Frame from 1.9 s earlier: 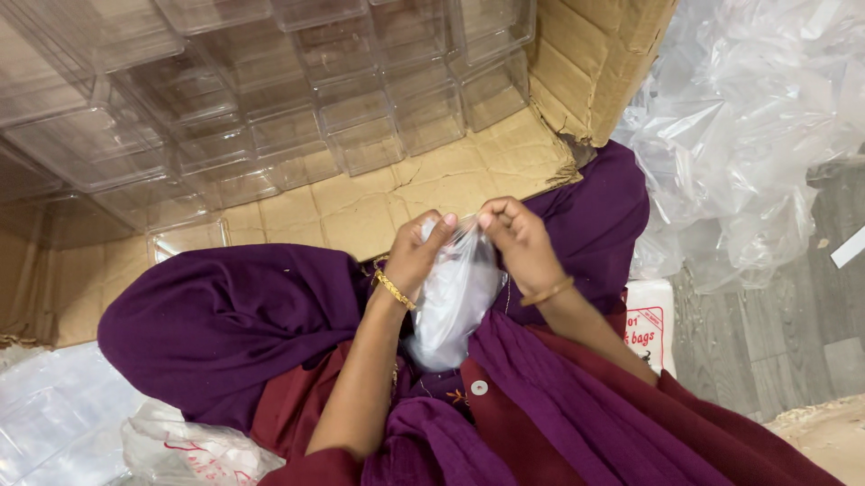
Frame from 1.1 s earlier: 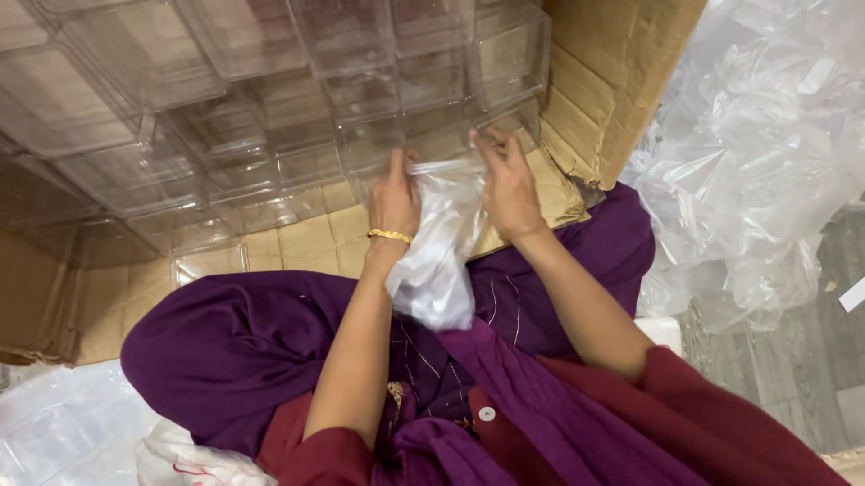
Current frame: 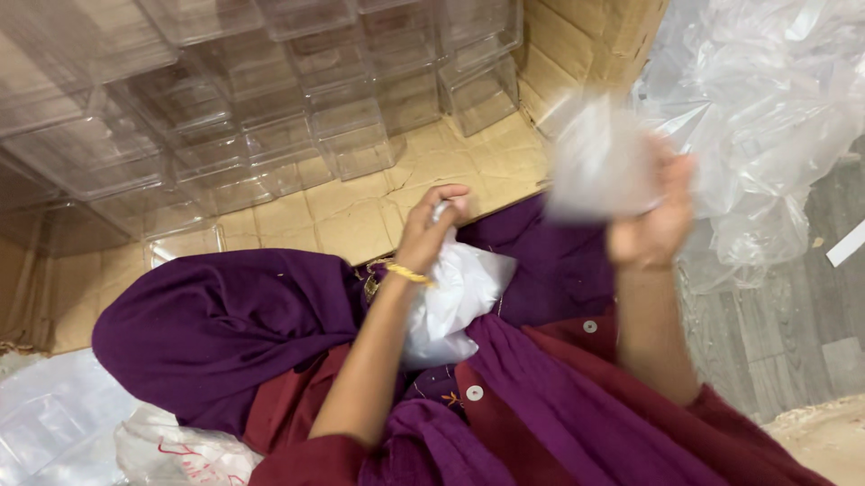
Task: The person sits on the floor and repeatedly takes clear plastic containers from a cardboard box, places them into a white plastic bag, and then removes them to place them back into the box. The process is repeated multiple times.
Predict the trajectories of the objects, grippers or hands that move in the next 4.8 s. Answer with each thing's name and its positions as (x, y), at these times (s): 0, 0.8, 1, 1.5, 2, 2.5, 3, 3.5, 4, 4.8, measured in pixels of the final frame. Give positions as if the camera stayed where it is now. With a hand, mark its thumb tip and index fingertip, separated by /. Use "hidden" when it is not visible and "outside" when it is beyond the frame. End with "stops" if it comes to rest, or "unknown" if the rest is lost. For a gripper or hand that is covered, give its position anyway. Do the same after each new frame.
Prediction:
bunch of white plastic bags: (453, 300) (446, 302) (445, 303) (403, 277) (429, 308) (437, 310) (444, 305) (447, 296) (444, 305) (367, 255)
clear plastic bag: hidden (458, 255) (457, 256) (413, 200) (438, 267) (472, 274) (638, 164) hidden hidden hidden
clear plastic bag: hidden hidden hidden hidden hidden hidden hidden hidden (453, 260) (339, 202)
clear plastic container: (355, 139) (355, 139) (355, 139) (355, 139) (438, 246) (471, 268) (642, 182) hidden hidden hidden
clear plastic container: (289, 158) (289, 158) (289, 158) (289, 158) (289, 158) (289, 158) (289, 158) (289, 158) (289, 158) (318, 182)
left hand: (460, 208)/(467, 193) (440, 203)/(443, 201) (435, 197)/(445, 210) (362, 175)/(353, 182) (388, 209)/(394, 196) (418, 218)/(426, 218) (440, 208)/(445, 196) (448, 219)/(452, 211) (433, 211)/(441, 226) (280, 183)/(276, 168)
right hand: (678, 169)/(641, 149) (483, 222)/(479, 216) (482, 212)/(472, 211) (446, 148)/(432, 139) (474, 190)/(466, 175) (489, 222)/(480, 213) (661, 157)/(632, 136) (555, 175)/(567, 146) (464, 214)/(459, 215) (364, 157)/(328, 133)

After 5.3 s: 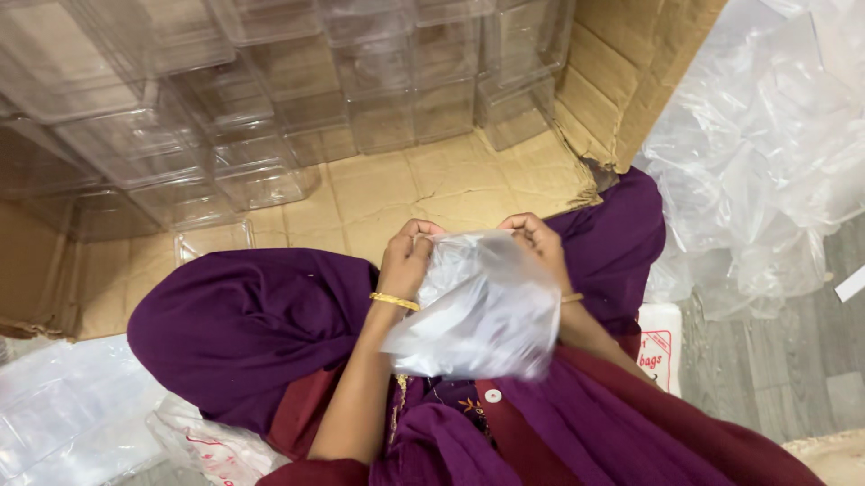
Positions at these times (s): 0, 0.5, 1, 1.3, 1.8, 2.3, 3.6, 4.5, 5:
bunch of white plastic bags: (446, 317) (426, 358) (337, 250) (339, 253) (355, 261) (365, 259) (420, 335) (421, 355) (418, 358)
clear plastic bag: (480, 304) (454, 339) (850, 71) hidden hidden hidden hidden hidden hidden
clear plastic container: (487, 297) (478, 340) (856, 89) hidden hidden hidden hidden hidden hidden
clear plastic container: hidden hidden (254, 166) (249, 168) (258, 165) (266, 164) (420, 224) (435, 234) (437, 240)
clear plastic container: hidden hidden (523, 36) (523, 36) (485, 75) (462, 133) (401, 140) stops
left hand: (427, 242)/(436, 236) (469, 225)/(473, 219) (254, 185)/(243, 141) (271, 179)/(249, 145) (297, 185)/(251, 162) (331, 182)/(289, 145) (388, 208)/(436, 196) (420, 226)/(451, 206) (421, 237)/(449, 208)
right hand: (503, 240)/(499, 230) (517, 266)/(480, 257) outside (527, 103)/(585, 38) (457, 131)/(508, 80) (428, 175)/(427, 150) (507, 196)/(506, 170) (463, 294)/(470, 168) (459, 307)/(460, 188)

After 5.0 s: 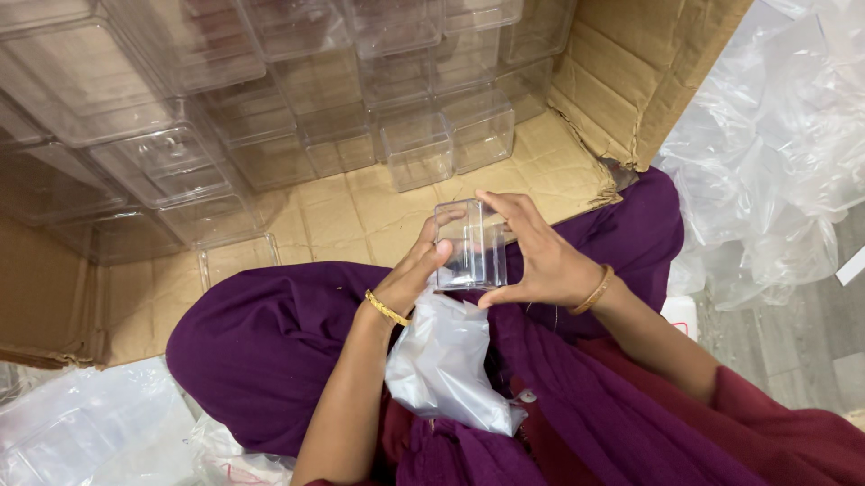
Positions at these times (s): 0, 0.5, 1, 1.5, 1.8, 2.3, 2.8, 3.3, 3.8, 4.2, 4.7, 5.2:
bunch of white plastic bags: (446, 364) (444, 343) (454, 316) (458, 317) (455, 322) (449, 332) (444, 292) (443, 323) (464, 310) (466, 312) (465, 314) (458, 329)
clear plastic bag: hidden hidden hidden (450, 259) (449, 274) (468, 292) (488, 225) (462, 243) (668, 123) hidden hidden hidden
clear plastic bag: hidden hidden hidden hidden hidden hidden hidden hidden hidden hidden (468, 265) (473, 282)
clear plastic container: (470, 246) (459, 206) (446, 169) (446, 169) (446, 169) (446, 169) (462, 193) (466, 248) (675, 147) hidden hidden hidden
left hand: (445, 243)/(465, 213) (433, 218)/(429, 199) (416, 207)/(433, 207) (437, 218)/(439, 212) (428, 213)/(432, 213) (419, 209)/(419, 223) (410, 189)/(410, 170) (429, 238)/(430, 227) (460, 224)/(462, 204) (465, 214)/(466, 209) (459, 219)/(458, 216) (429, 203)/(426, 221)
right hand: (483, 312)/(481, 193) (446, 231)/(482, 160) (471, 201)/(472, 165) (458, 238)/(453, 229) (460, 230)/(458, 225) (528, 199)/(517, 210) (498, 177)/(488, 159) (503, 221)/(493, 209) (732, 157)/(707, 141) (573, 190)/(586, 155) (486, 220)/(481, 212) (519, 197)/(510, 216)

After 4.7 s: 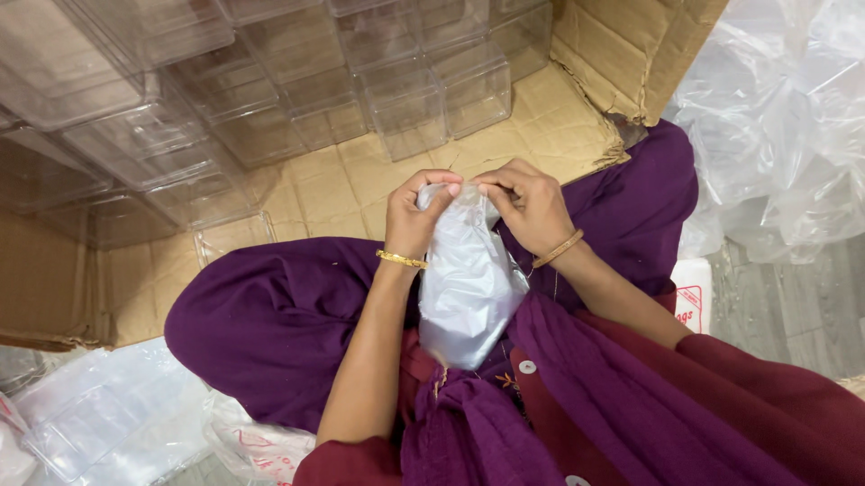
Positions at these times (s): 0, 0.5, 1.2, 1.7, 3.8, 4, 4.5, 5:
bunch of white plastic bags: (466, 286) (460, 301) (445, 257) (428, 250) (480, 286) (474, 302) (463, 305) (454, 222)
clear plastic bag: (468, 236) (474, 254) (439, 183) (405, 197) hidden hidden hidden hidden
clear plastic bag: hidden hidden hidden hidden (498, 244) (481, 254) (497, 243) (477, 111)
clear plastic container: (408, 116) (408, 116) (408, 116) (396, 157) hidden hidden hidden hidden
left hand: (456, 189)/(456, 185) (424, 173)/(423, 192) (388, 140)/(367, 107) (348, 138)/(344, 125) (460, 139)/(469, 139) (473, 153)/(464, 162) (443, 171)/(440, 196) (430, 85)/(436, 53)
right hand: (485, 189)/(480, 181) (519, 162)/(510, 183) (475, 126)/(451, 83) (442, 144)/(423, 113) (655, 87)/(654, 60) (481, 192)/(474, 177) (547, 173)/(536, 188) (508, 67)/(488, 38)

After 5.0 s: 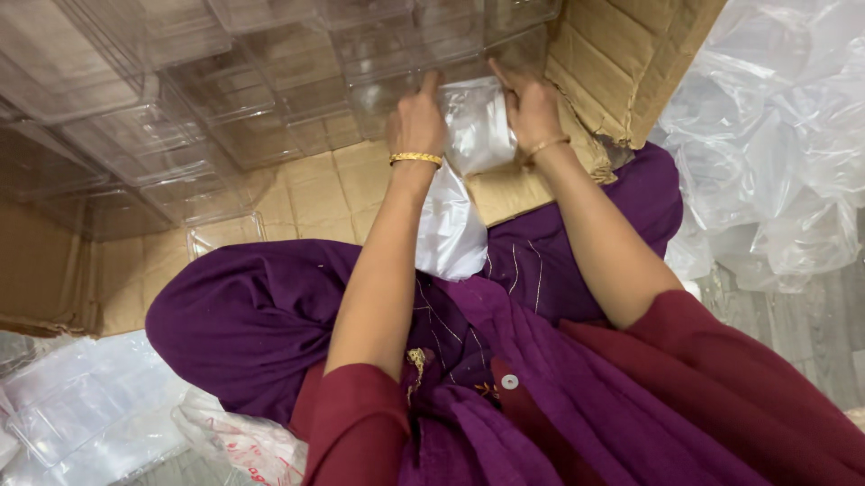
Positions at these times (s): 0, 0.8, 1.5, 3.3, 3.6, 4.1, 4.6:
bunch of white plastic bags: (449, 232) (460, 297) (381, 263) (376, 218) (388, 218) (382, 225) (429, 287)
clear plastic bag: (476, 124) (447, 176) hidden hidden hidden hidden hidden
clear plastic container: (476, 119) (472, 199) hidden hidden hidden hidden hidden
clear plastic container: hidden hidden hidden hidden (507, 100) (541, 104) (539, 93)
left hand: (430, 98)/(437, 67) (429, 211)/(427, 200) (293, 176)/(268, 154) (346, 169)/(307, 134) (356, 163)/(307, 129) (351, 173)/(326, 151) (399, 248)/(422, 215)
right hand: (507, 83)/(489, 55) (521, 181)/(508, 167) (858, 79)/(854, 57) unknown

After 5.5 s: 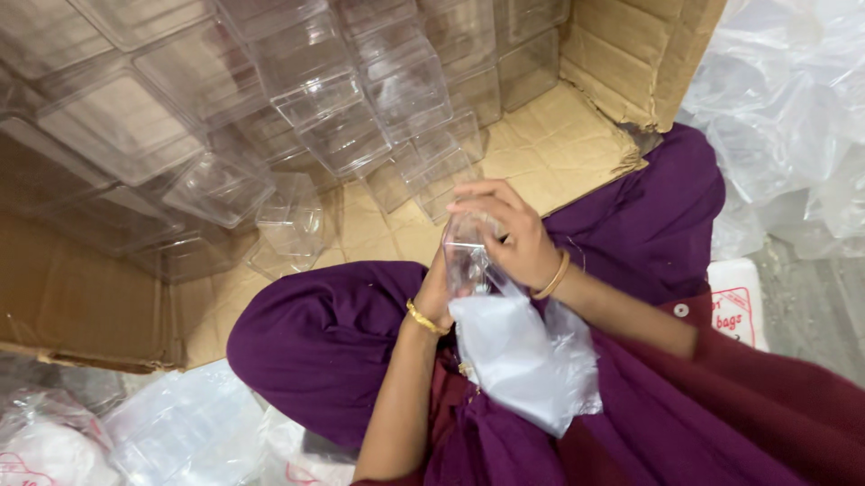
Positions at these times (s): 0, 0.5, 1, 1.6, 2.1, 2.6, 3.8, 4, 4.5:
bunch of white plastic bags: (524, 358) (527, 347) (512, 327) (516, 332) (519, 343) (518, 344) (519, 355) (518, 358) (512, 347)
clear plastic container: (476, 252) (484, 248) (480, 232) (481, 241) (486, 254) (488, 256) (484, 268) (486, 269) (488, 234)
left hand: (446, 237)/(475, 223) (439, 226)/(466, 205) (423, 216)/(465, 192) (428, 217)/(473, 211) (439, 227)/(480, 222) (440, 229)/(481, 224) (446, 235)/(485, 233) (449, 237)/(489, 235) (429, 233)/(436, 227)
right hand: (487, 229)/(459, 198) (489, 226)/(488, 172) (551, 168)/(548, 143) (503, 283)/(494, 174) (503, 306)/(483, 203) (508, 308)/(491, 203) (498, 317)/(487, 216) (502, 320)/(487, 218) (482, 277)/(514, 177)

